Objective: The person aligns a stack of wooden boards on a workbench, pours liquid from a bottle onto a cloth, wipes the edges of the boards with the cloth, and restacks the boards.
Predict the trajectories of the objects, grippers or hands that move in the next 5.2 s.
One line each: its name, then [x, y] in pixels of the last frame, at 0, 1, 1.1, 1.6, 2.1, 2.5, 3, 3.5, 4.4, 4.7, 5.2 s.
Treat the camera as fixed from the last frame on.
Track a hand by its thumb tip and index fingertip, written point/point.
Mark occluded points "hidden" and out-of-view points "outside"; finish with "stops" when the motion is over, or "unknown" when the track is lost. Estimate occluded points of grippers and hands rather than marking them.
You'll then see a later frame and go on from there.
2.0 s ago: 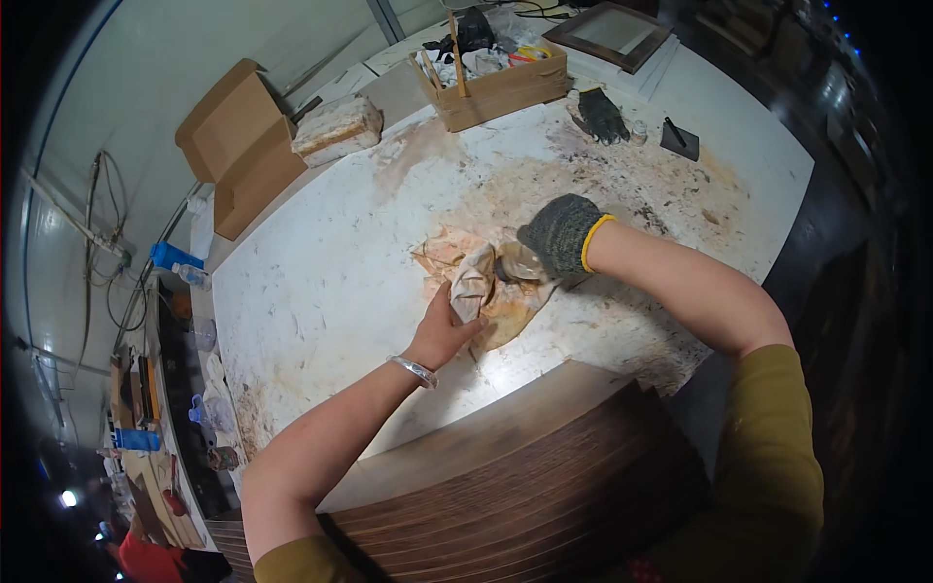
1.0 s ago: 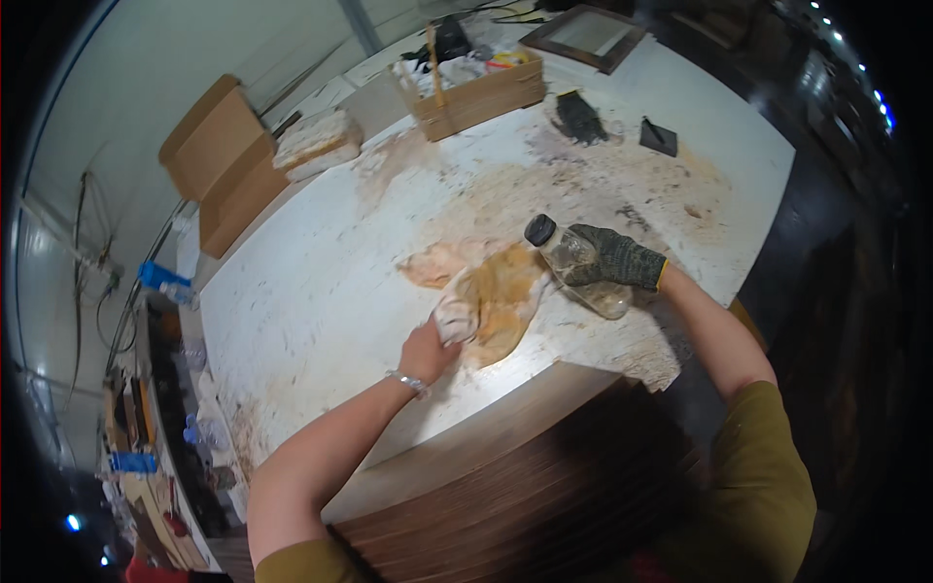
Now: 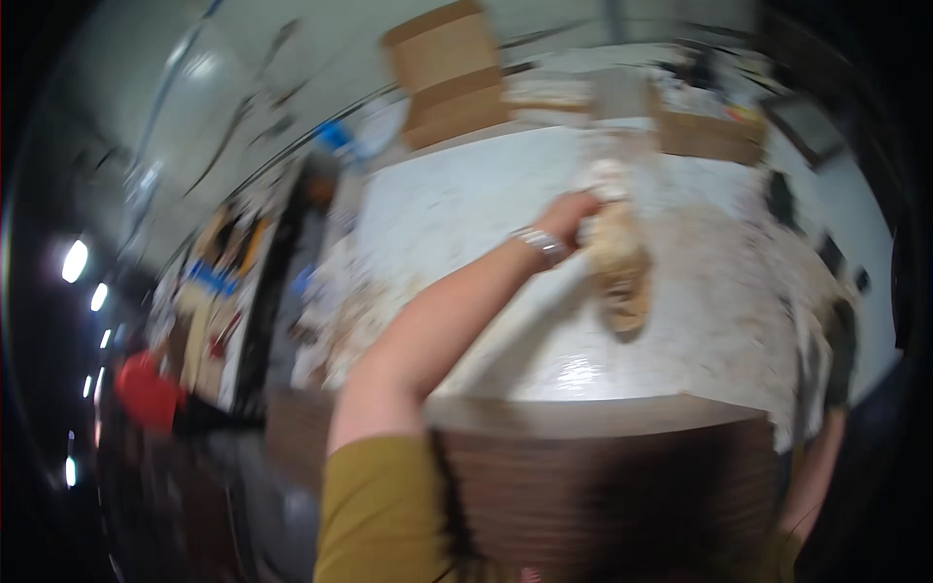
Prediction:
stained white and orange cloth: [617, 248] [368, 437] [306, 389] [209, 367] [373, 440] [320, 477] [323, 401] [281, 398] [314, 399] [327, 389] [333, 396]
clear plastic bottle with black cap: [825, 313] [834, 337] stops
stack of dark wooden boards: [583, 445] [504, 439] [506, 436] [467, 432] [493, 420] [516, 419] [492, 400] [494, 401] [478, 379] [506, 378] [499, 387]
stack of dark wooden boards: [583, 522] [496, 507] [496, 507] [457, 499] [481, 489] [503, 493] [484, 470] [483, 472] [465, 456] [486, 451] [478, 459]
left hand: [603, 207]/[607, 204] [381, 460]/[373, 410] [297, 407]/[293, 383] [162, 358]/[169, 321] [403, 472]/[378, 425] [389, 510]/[392, 467] [380, 403]/[364, 368] [307, 398]/[310, 376] [348, 420]/[334, 387] [393, 430]/[368, 384] [401, 453]/[386, 406]
right hand: [830, 325]/[837, 308] [613, 536]/[602, 431] [603, 538]/[602, 435] outside/[523, 502] [547, 563]/[523, 476] [547, 546]/[529, 448] [554, 527]/[535, 429] [547, 520]/[531, 424] [563, 492]/[546, 404] [519, 472]/[503, 388] [498, 485]/[483, 404]

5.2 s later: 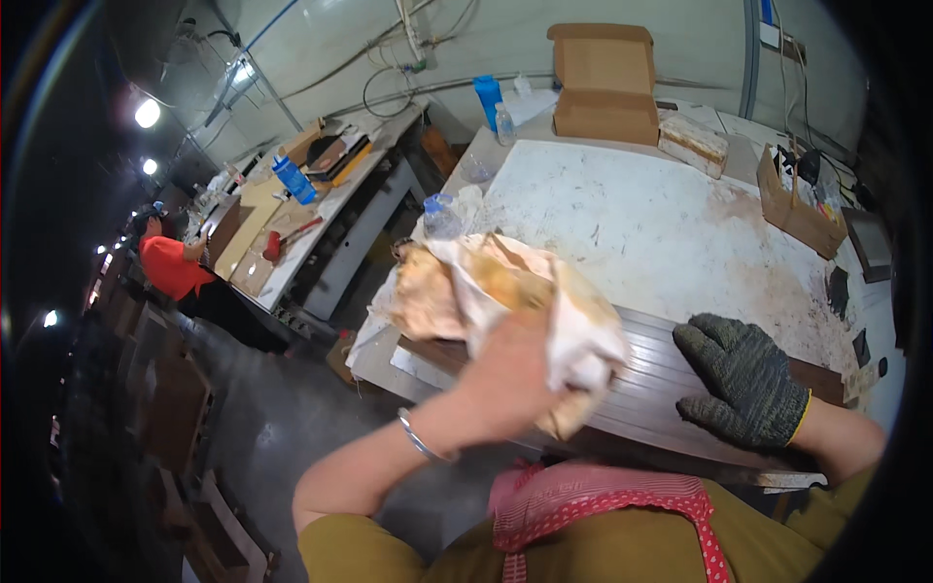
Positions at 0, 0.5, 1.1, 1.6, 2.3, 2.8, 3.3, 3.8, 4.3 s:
stained white and orange cloth: [513, 306] [469, 356] [396, 274] [446, 278] [408, 299] [485, 339] [448, 273] [450, 311] [465, 332]
stack of dark wooden boards: [649, 347] [603, 328] [593, 310] [610, 326] [611, 321] [587, 301] [569, 301] [544, 291] [549, 278]
stack of dark wooden boards: [630, 405] [588, 388] [567, 364] [593, 386] [593, 382] [592, 371] [539, 348] [525, 351] [550, 362]
left hand: [571, 382]/[575, 329] [490, 363]/[482, 333] [409, 272]/[413, 275] [494, 290]/[458, 287] [436, 301]/[398, 299] [574, 355]/[541, 350] [430, 257]/[461, 252] [460, 304]/[495, 304] [490, 341]/[506, 331]
right hand: [686, 410]/[690, 334] [687, 408]/[690, 332] [705, 395]/[709, 323] [689, 395]/[693, 323] [688, 390]/[691, 322] [704, 367]/[689, 314] [656, 375]/[633, 303] [603, 392]/[600, 290] [570, 399]/[588, 298]

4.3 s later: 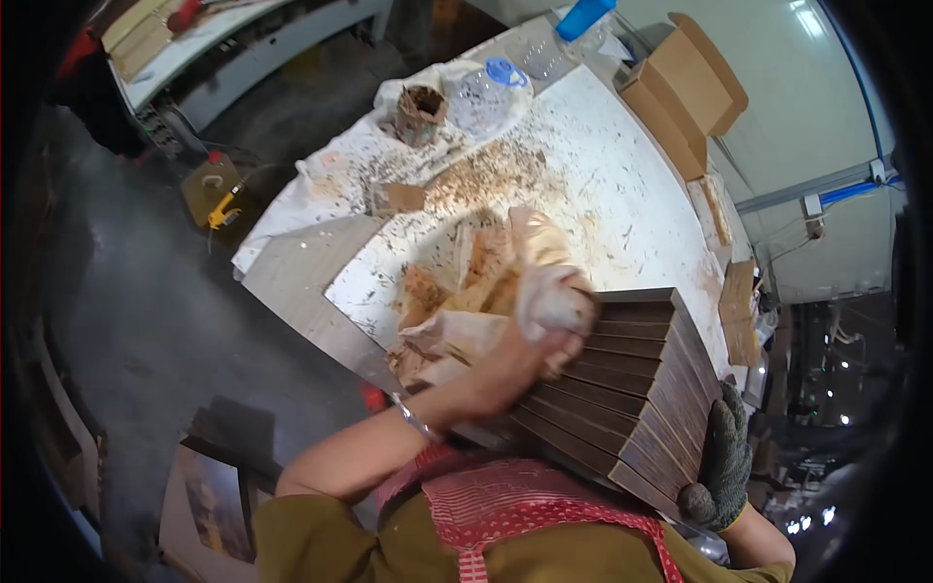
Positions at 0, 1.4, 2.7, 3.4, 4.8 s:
stained white and orange cloth: [488, 299] [449, 337] [457, 339] [452, 322] [515, 299]
stack of dark wooden boards: [674, 332] [682, 351] [682, 345] [685, 340] [685, 338]
stack of dark wooden boards: [634, 426] [644, 450] [647, 446] [652, 439] [653, 434]
left hand: [544, 347]/[549, 327] [528, 361]/[532, 361] [509, 376]/[507, 352] [479, 362]/[479, 338] [546, 309]/[546, 283]
right hand: [672, 492]/[713, 397] [690, 486]/[719, 413] [693, 482]/[719, 407] [698, 477]/[722, 404] [700, 469]/[728, 396]

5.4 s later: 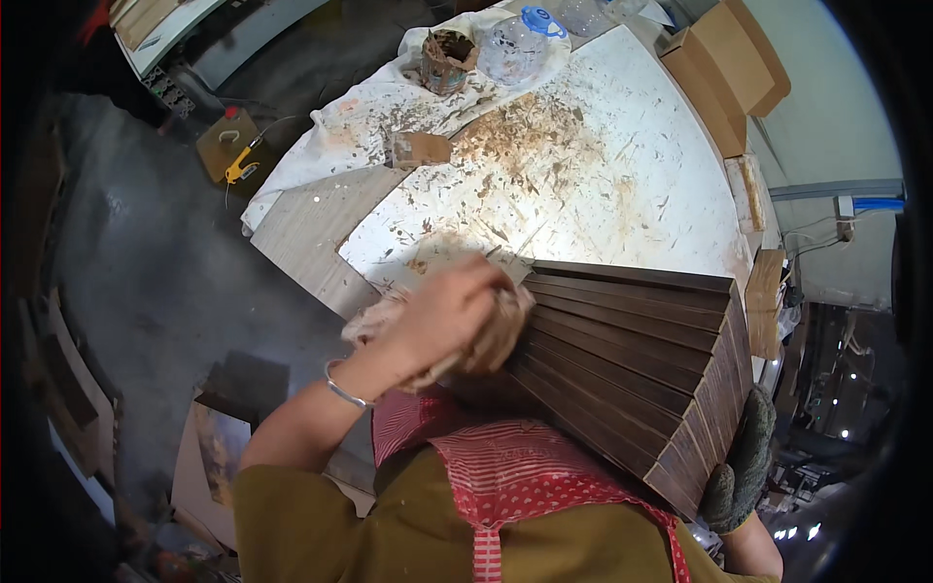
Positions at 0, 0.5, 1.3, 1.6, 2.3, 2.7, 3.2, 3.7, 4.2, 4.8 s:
stained white and orange cloth: [466, 335] [440, 360] [438, 346] [455, 344] [423, 372] [628, 271] [651, 283] [675, 297] [668, 301] [539, 393]
stack of dark wooden boards: [720, 332] [720, 331] [719, 322] [719, 319] [692, 340] [723, 440] [719, 442] [708, 424] [726, 403] [708, 396]
stack of dark wooden boards: [678, 430] [677, 433] [676, 423] [676, 419] [649, 410] [708, 468] [695, 471] [684, 457] [683, 450] [666, 445]
left hand: [489, 292]/[499, 276] [524, 343]/[509, 327] [526, 351]/[504, 315] [538, 317]/[529, 306] [515, 353]/[515, 345] [630, 242]/[625, 230] [653, 244]/[655, 220] [617, 242]/[609, 202] [646, 267]/[643, 217] [583, 253]/[588, 218]

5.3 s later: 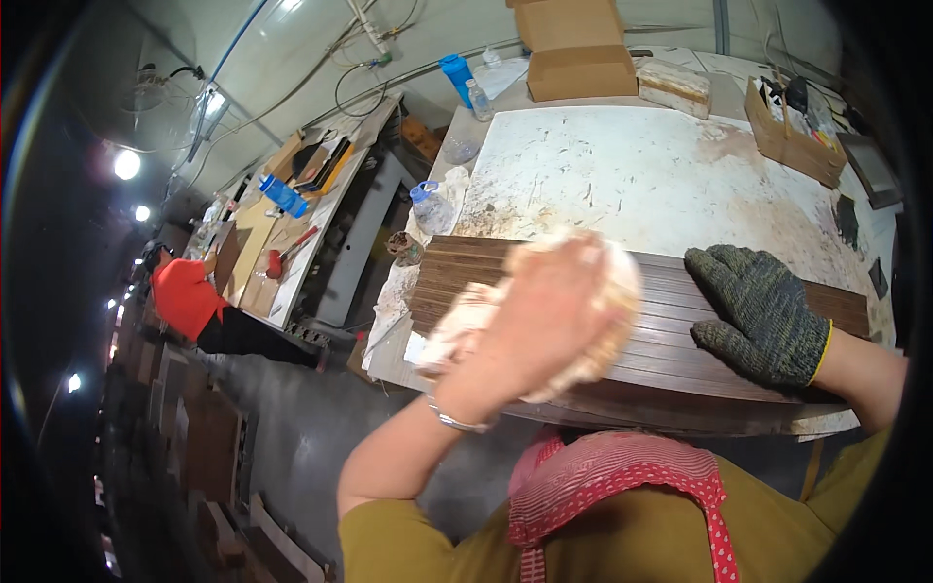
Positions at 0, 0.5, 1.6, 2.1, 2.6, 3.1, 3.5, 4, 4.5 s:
stained white and orange cloth: [539, 313] [478, 311] [439, 337] [366, 306] [757, 164] [868, 242] stops
stack of dark wooden boards: [649, 284] [641, 283] [660, 293] [697, 291] [761, 312] [777, 328] [759, 329] [774, 324] [776, 315]
stack of dark wooden boards: [639, 350] [622, 352] [627, 360] [662, 361] [730, 378] [740, 389] [748, 396] [731, 432] [731, 432]
left hand: [612, 307]/[594, 252] [549, 274]/[515, 244] [474, 313]/[456, 284] [392, 261]/[377, 250] [728, 200]/[743, 192] [661, 329]/[672, 276] [648, 336]/[650, 275] [648, 342]/[647, 277] [662, 329]/[634, 270]
right hand: [705, 331]/[702, 261] [724, 342]/[714, 275] [720, 350]/[711, 280] [713, 346]/[706, 286] [739, 347]/[735, 288] [792, 329]/[794, 287] [858, 306]/[854, 264] [832, 360]/[849, 291] [842, 338]/[834, 290]

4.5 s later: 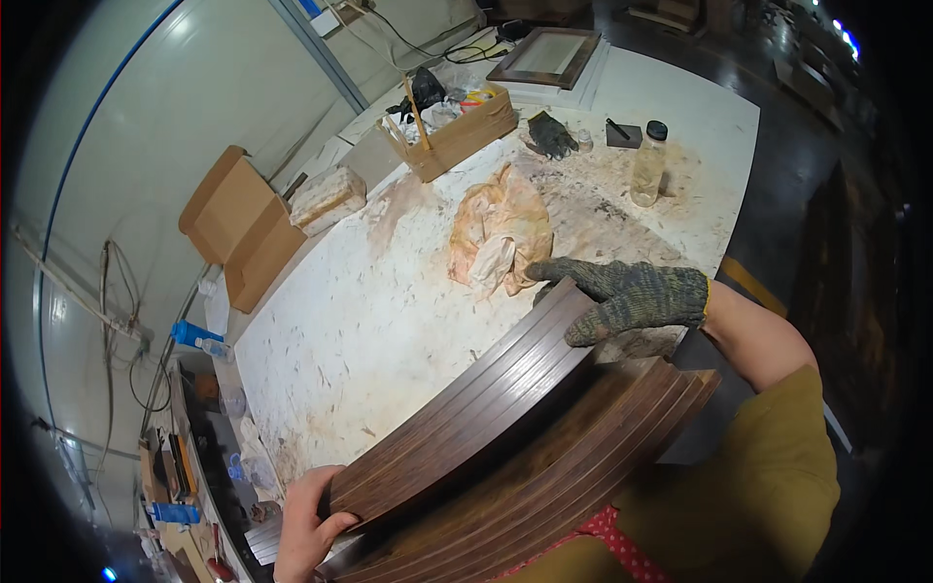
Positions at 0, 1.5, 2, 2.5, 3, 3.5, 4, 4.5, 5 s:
stack of dark wooden boards: [466, 408] [427, 422] [430, 352] [443, 384] [462, 370] [464, 378] [455, 405] [466, 389] [458, 386]
left hand: [371, 520]/[339, 474] [378, 500]/[333, 457] [350, 457]/[304, 412] [367, 472]/[339, 429] [361, 462]/[332, 435] [367, 477]/[343, 442] [403, 525]/[385, 466] [421, 516]/[406, 461] [333, 450]/[329, 438]
right hand: [571, 340]/[538, 279] [582, 345]/[537, 276] [518, 307]/[521, 220] [575, 293]/[547, 254] [535, 255]/[536, 288] [590, 266]/[566, 306] [559, 294]/[559, 302] [556, 287]/[555, 295] [544, 281]/[547, 280]

